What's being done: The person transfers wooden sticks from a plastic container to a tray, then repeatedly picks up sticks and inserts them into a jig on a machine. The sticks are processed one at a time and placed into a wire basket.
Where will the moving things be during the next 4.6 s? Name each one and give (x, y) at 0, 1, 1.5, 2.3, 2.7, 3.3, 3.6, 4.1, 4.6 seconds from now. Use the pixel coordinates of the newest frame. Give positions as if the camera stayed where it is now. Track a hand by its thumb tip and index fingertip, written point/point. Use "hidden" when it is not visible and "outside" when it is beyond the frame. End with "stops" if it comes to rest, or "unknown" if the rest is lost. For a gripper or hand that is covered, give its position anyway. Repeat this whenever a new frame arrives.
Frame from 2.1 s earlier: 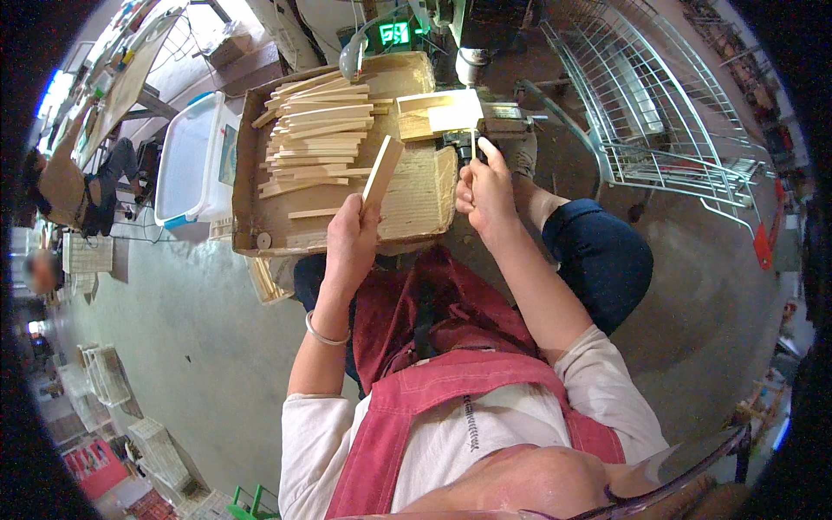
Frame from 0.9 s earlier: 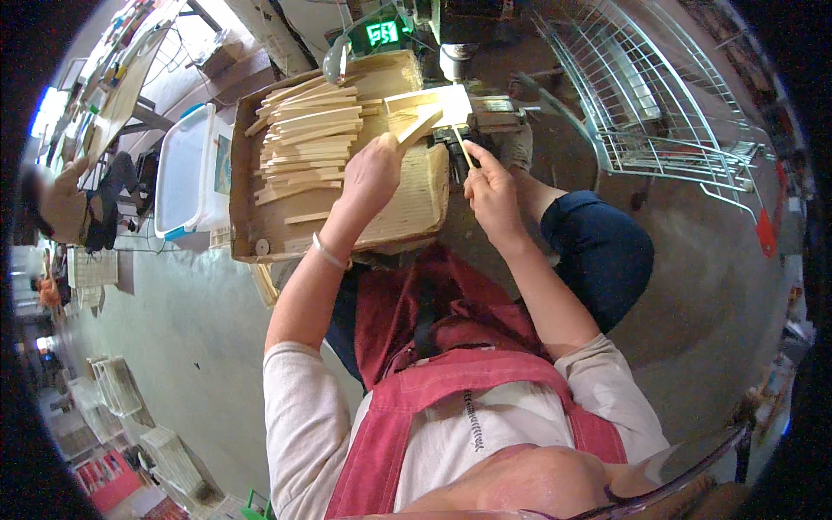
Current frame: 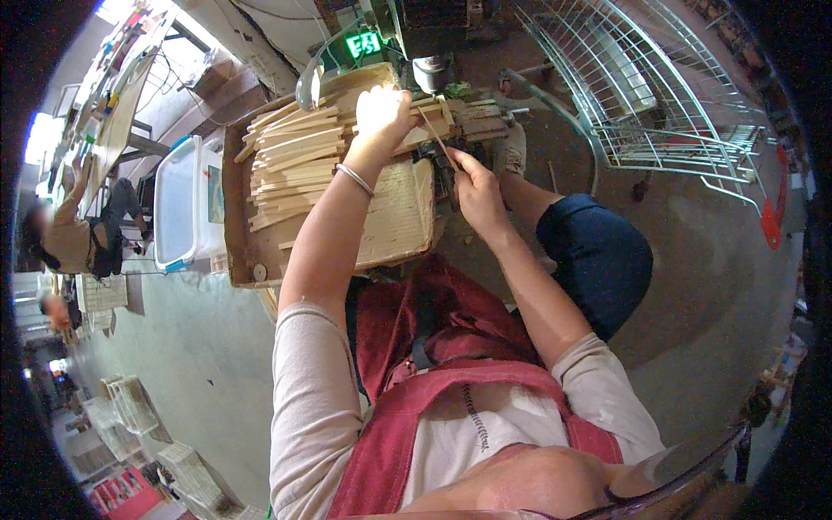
thin wooden push stick: (438, 139) (448, 157) (449, 153) (619, 110) hidden hidden hidden hidden hidden
bunch of wooden sticks: (411, 107) (391, 120) (403, 118) (391, 119) stops
left hand: (417, 122)/(402, 108) (386, 150)/(356, 134) (405, 125)/(399, 118) (425, 117)/(422, 118) stops
right hand: (460, 169)/(449, 148) (457, 167)/(447, 144) (459, 165)/(449, 145) (599, 146)/(594, 164) outside outside outside outside (614, 9)/(590, 21)

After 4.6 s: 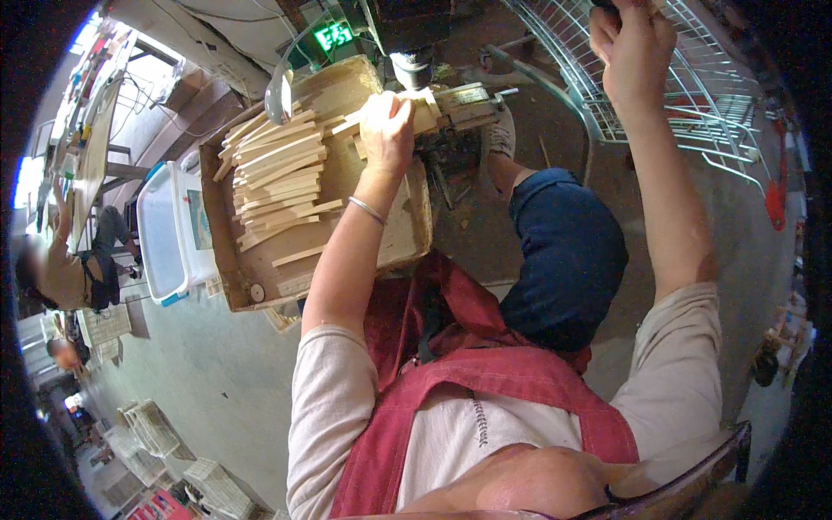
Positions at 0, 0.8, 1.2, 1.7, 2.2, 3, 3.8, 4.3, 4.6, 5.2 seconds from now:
thin wooden push stick: hidden (587, 40) (537, 39) (517, 25) (488, 68) (442, 140) (447, 154) (445, 147) (373, 156) (391, 133)
bunch of wooden sticks: (374, 116) (374, 117) (374, 119) (372, 117) (377, 113) (382, 115) (377, 124) (310, 197) (321, 205) (384, 184)
drill press feed lever: (603, 5) (535, 53) (508, 42) (490, 28) hidden hidden hidden hidden hidden hidden
left hand: (410, 107)/(406, 114) (409, 108)/(406, 112) (409, 107)/(406, 114) (405, 112)/(406, 107) (405, 116)/(407, 113) (383, 124)/(382, 119) (353, 125)/(339, 135) (329, 200)/(293, 209) (332, 208)/(299, 209) (388, 230)/(386, 217)
right hand: outside (558, 62)/(541, 62) (520, 59)/(513, 66) (504, 40)/(494, 39) outside (445, 152)/(451, 165) (456, 185)/(452, 157) (446, 172)/(433, 139) (411, 194)/(390, 171) (378, 187)/(381, 191)

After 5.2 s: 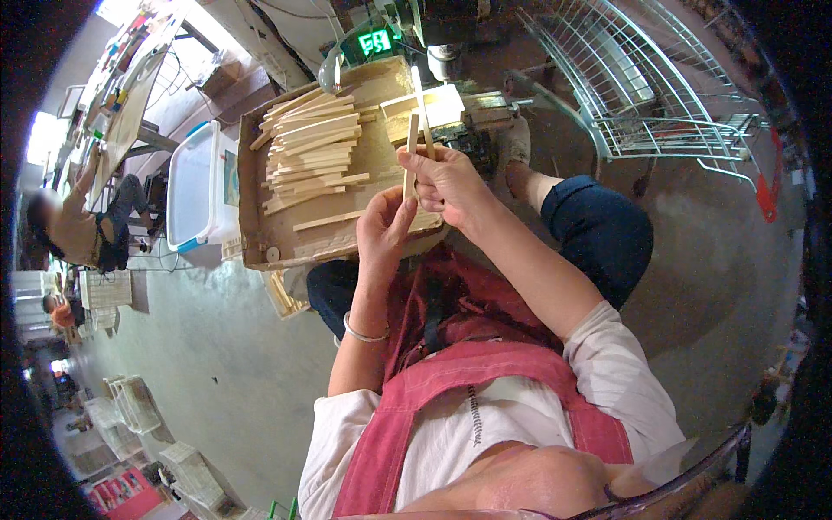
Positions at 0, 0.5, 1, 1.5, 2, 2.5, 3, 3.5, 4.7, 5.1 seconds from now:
thin wooden push stick: (422, 112) (462, 139) (467, 135) (458, 123) (466, 134) (464, 135) (463, 131) (499, 135) hidden hidden
bunch of wooden sticks: (411, 156) (418, 130) (411, 106) (416, 104) (416, 101) (404, 111) stops
left hand: (409, 199)/(408, 190) (409, 139)/(407, 152) (394, 117)/(383, 117) (433, 111)/(417, 95) (422, 110)/(402, 90) (388, 126)/(369, 118) (424, 107)/(423, 103) (435, 106)/(431, 106) stops
right hand: (406, 155)/(408, 160) (476, 158)/(474, 142) (478, 149)/(474, 135) (477, 150)/(473, 134) (476, 149)/(473, 135) (475, 147)/(471, 135) (475, 147)/(471, 135) (507, 172)/(503, 159) outside outside

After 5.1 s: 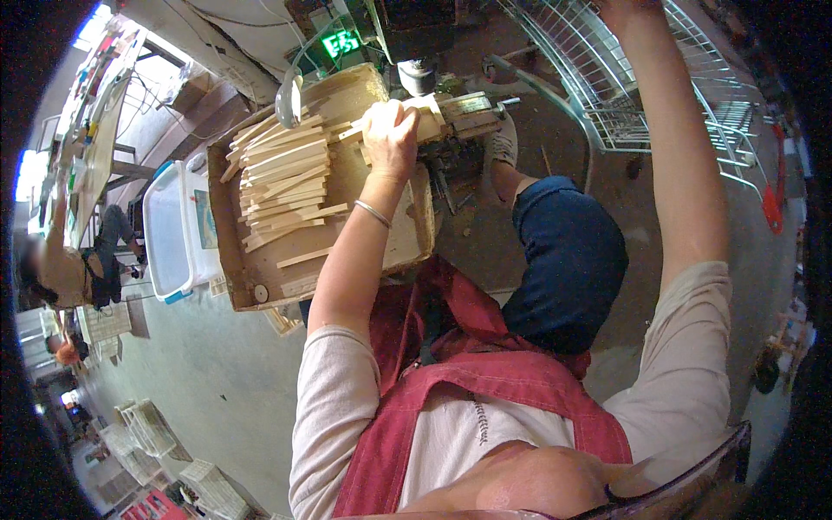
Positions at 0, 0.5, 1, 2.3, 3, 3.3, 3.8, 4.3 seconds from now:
thin wooden push stick: hidden hidden (618, 45) (565, 54) (608, 30) (591, 30) (582, 20) (584, 22)
bunch of wooden sticks: (381, 123) (381, 123) (381, 124) (381, 123) (387, 127) (393, 131) (373, 173) (224, 206)
drill press feed lever: hidden hidden (571, 60) (523, 80) (543, 35) (540, 24) (538, 25) (520, 32)
left hand: (413, 118)/(413, 120) (413, 119)/(413, 118) (412, 118)/(412, 118) (413, 119)/(413, 117) (409, 132)/(409, 122) (384, 149)/(381, 123) (376, 172)/(388, 171) (239, 222)/(247, 212)
right hand: outside outside (583, 54)/(571, 54) (548, 71)/(537, 76) (563, 30)/(557, 46) (555, 35)/(547, 45) (542, 38)/(535, 48) (537, 37)/(535, 46)

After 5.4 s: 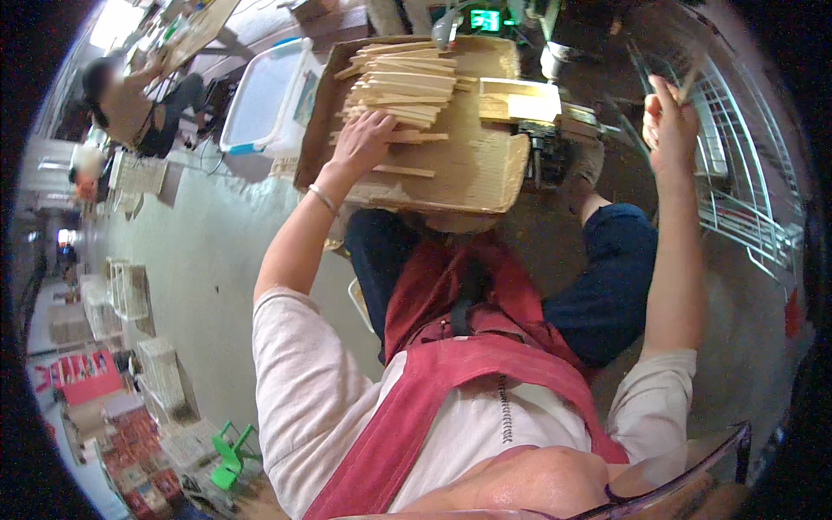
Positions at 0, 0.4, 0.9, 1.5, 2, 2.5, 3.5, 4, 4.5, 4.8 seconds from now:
thin wooden push stick: (688, 81) (737, 110) (550, 156) (549, 163) (554, 162) (551, 165) (563, 153) (545, 154) (520, 143) (546, 141)
bunch of wooden sticks: (400, 136) (403, 133) (506, 223) (511, 225) (512, 226) (514, 231) (517, 202) (474, 176) stops
single wooden stick: hidden hidden (499, 182) (498, 188) (496, 188) (498, 191) (361, 163) stops
left hand: (384, 135)/(390, 124) (386, 143)/(389, 132) (500, 214)/(514, 214) (504, 217)/(515, 220) (504, 217)/(515, 217) (501, 217)/(515, 218) (509, 217)/(519, 230) (475, 197)/(484, 205) (469, 199)/(478, 206) (466, 198)/(475, 205)
right hand: (656, 77)/(651, 86) (686, 99)/(677, 104) (510, 203)/(506, 212) (513, 203)/(519, 216) (517, 202)/(518, 216) (515, 206)/(516, 216) (520, 183)/(518, 195) (539, 186)/(538, 168) (537, 178)/(540, 151) (540, 167)/(545, 142)

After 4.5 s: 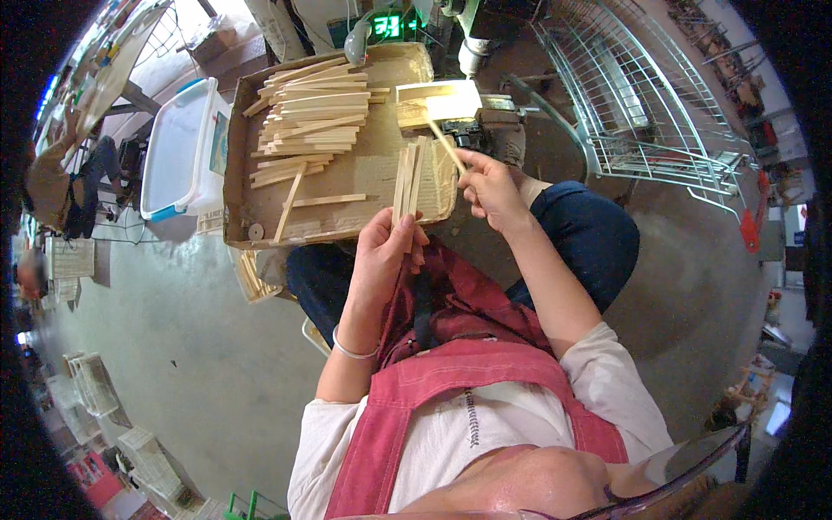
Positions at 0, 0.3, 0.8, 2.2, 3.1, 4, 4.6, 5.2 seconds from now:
thin wooden push stick: (446, 144) (471, 136) (434, 136) (465, 126) (472, 138) (476, 136) (470, 125) (614, 118)
bunch of wooden sticks: (406, 188) (402, 187) (397, 189) (436, 90) (411, 99) (419, 98) stops
left hand: (410, 214)/(420, 219) (407, 215)/(417, 219) (401, 218)/(409, 224) (440, 107)/(429, 89) (404, 119)/(372, 108) (410, 113)/(386, 102) (446, 96)/(444, 90) (451, 97)/(445, 99)
right hand: (470, 175)/(466, 148) (470, 164)/(470, 138) (458, 162)/(449, 137) (482, 159)/(475, 142) (479, 153)/(473, 138) (483, 154)/(479, 138) (481, 155)/(479, 139) (592, 149)/(586, 155)

